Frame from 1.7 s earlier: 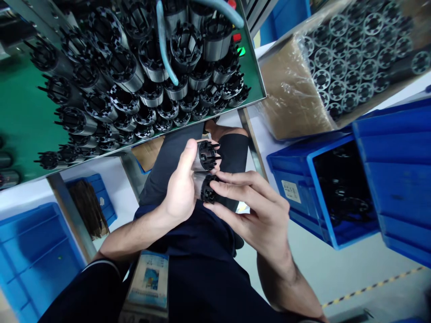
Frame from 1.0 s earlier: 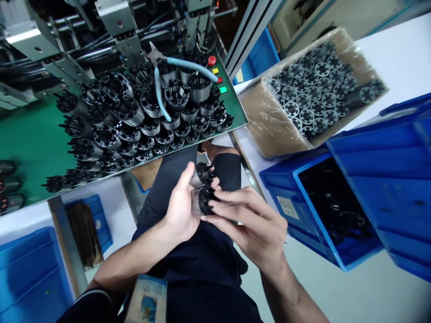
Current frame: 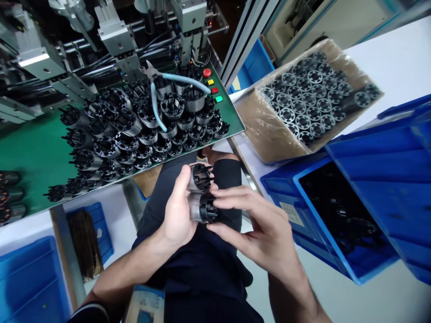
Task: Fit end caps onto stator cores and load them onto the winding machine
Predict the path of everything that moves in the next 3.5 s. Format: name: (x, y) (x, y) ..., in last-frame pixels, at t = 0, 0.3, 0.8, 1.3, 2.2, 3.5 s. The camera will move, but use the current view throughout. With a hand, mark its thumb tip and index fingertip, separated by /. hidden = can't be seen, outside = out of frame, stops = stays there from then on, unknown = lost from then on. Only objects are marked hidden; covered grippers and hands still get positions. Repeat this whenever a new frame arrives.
pair of steel stator cores: (200, 193) (198, 192) (195, 192) (199, 215) (201, 211) (194, 212)
short black end caps: hidden hidden hidden hidden (310, 193) (213, 210)
left hand: (194, 155)/(208, 172) (194, 154)/(208, 174) (180, 160)/(202, 170) unknown
right hand: (206, 222)/(210, 210) (205, 222)/(201, 209) (193, 223)/(203, 199) (202, 243)/(208, 217) (297, 195)/(298, 186) (202, 224)/(211, 207)

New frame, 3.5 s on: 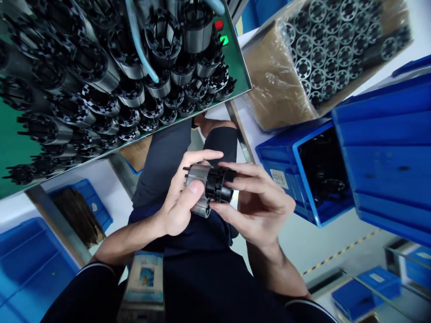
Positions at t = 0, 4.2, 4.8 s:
left hand: (193, 176)/(218, 156) (199, 165)/(247, 131) (389, 44)/outside

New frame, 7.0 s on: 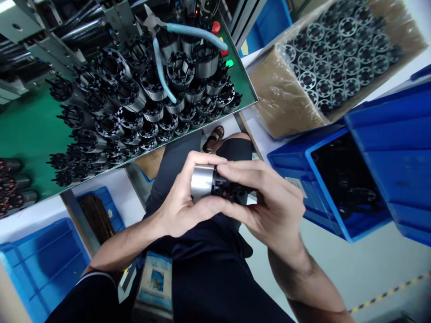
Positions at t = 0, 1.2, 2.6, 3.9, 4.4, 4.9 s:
pair of steel stator cores: (203, 182) (196, 172) (212, 174) (212, 164) (214, 197) (208, 183)
pronged black end caps: (230, 188) (210, 188) (217, 178) hidden hidden hidden
left hand: (224, 197)/(225, 166) (166, 139)/(203, 148) (206, 139)/(219, 160) (213, 151)/(191, 143) (212, 173)/(224, 180) (204, 163)/(215, 168)
right hand: (207, 201)/(220, 170) (204, 203)/(209, 177) (216, 196)/(212, 180) (224, 193)/(237, 176) (302, 167)/(292, 162) (298, 164)/(298, 160)

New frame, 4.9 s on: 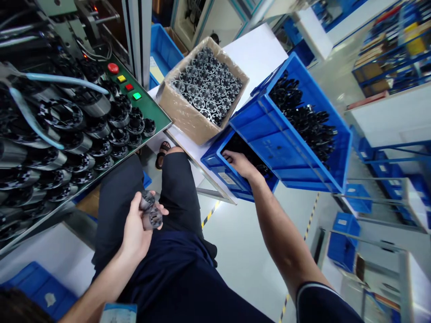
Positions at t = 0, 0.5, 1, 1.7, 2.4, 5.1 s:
pair of steel stator cores: (151, 211) (149, 213) (149, 218) (130, 229) (115, 222) hidden
short black end caps: hidden hidden (178, 209) (147, 224) (142, 227) hidden
left hand: (141, 193)/(154, 194) (151, 192)/(154, 194) (136, 197)/(162, 186) (125, 222)/(150, 194) (89, 203)/(126, 193) unknown
right hand: (219, 165)/(219, 161) (229, 156)/(232, 160) (170, 225)/(180, 216) (133, 249)/(147, 230) (150, 220)/(136, 225) unknown

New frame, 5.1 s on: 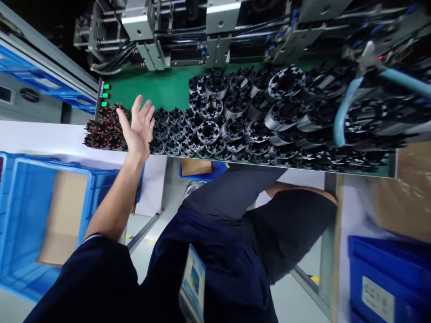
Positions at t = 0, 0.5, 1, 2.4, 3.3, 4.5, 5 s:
pair of steel stator cores: hidden hidden hidden hidden hidden (375, 281) (355, 250)
pronged black end caps: hidden hidden hidden hidden hidden outside (408, 291)
left hand: (113, 106)/(147, 94) (128, 112)/(154, 96) (133, 112)/(163, 99) unknown

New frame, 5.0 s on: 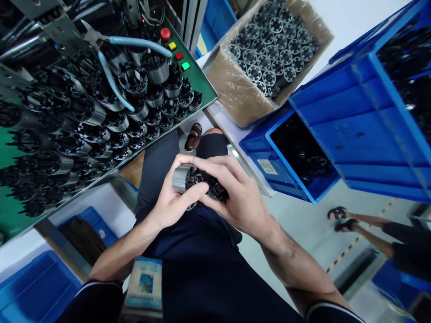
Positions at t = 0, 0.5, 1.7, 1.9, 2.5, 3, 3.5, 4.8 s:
pair of steel stator cores: (183, 182) (165, 184) (181, 189) (180, 190) (178, 187) (175, 194) (173, 189) (184, 188)
pronged black end caps: (211, 184) (214, 183) (211, 188) (210, 188) (209, 192) (210, 197) (217, 185) (210, 187)
left hand: (209, 186)/(197, 170) (191, 182)/(173, 173) (173, 177)/(195, 169) (174, 179)/(196, 170) (181, 196)/(196, 170) (192, 209)/(195, 180) (177, 173)/(183, 175) (174, 163)/(191, 170)
right hand: (193, 195)/(191, 161) (203, 184)/(202, 169) (194, 182)/(187, 176) (194, 182)/(189, 176) (191, 187)/(188, 181) (188, 194)/(184, 186) (202, 189)/(203, 181) (189, 183)/(183, 175)

